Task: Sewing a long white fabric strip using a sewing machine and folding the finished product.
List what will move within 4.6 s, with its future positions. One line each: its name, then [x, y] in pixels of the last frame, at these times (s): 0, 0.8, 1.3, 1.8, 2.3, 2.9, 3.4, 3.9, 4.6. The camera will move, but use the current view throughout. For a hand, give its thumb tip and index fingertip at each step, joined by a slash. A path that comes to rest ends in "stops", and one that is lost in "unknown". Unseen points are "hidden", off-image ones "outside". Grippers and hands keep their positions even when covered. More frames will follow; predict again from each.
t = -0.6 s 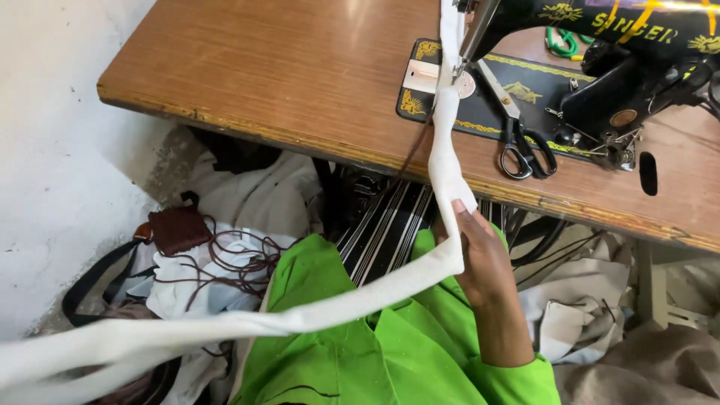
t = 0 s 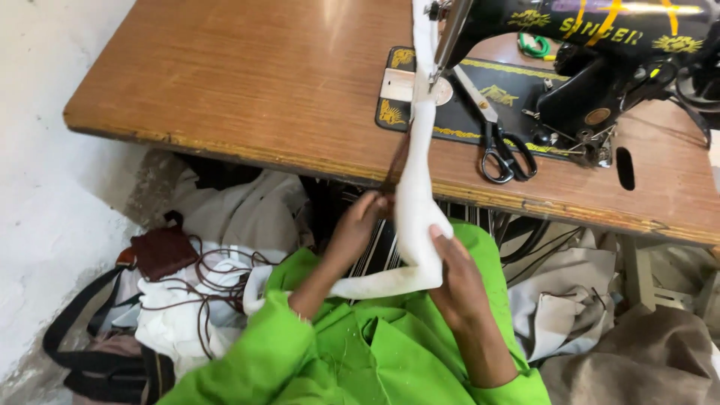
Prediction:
long white fabric strip: [420, 225] [406, 213] [411, 231] [410, 227] [406, 223] [414, 178] [412, 170] [414, 160] [417, 127]
left hand: [381, 199]/[389, 190] [411, 243]/[393, 225] [415, 254]/[398, 225] [426, 207]/[419, 208] [396, 231]/[399, 217] [435, 48]/[425, 60] [430, 63]/[421, 58] [433, 47]/[417, 48] [433, 18]/[425, 22]
right hand: [436, 232]/[417, 222] [435, 233]/[423, 239] [421, 237]/[405, 233] [428, 244]/[422, 254] [416, 242]/[412, 243] [418, 226]/[409, 221] [417, 211]/[407, 205] [425, 196]/[412, 192] [421, 153]/[414, 152]

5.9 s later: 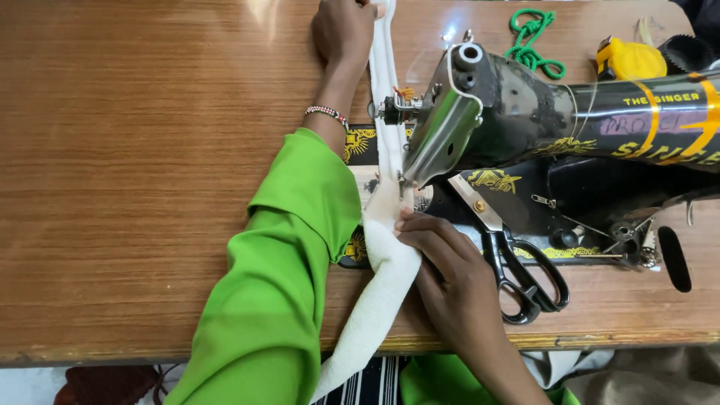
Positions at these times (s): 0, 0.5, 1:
right hand: [408, 252]/[397, 243] [406, 239]/[394, 222] [414, 242]/[395, 224]

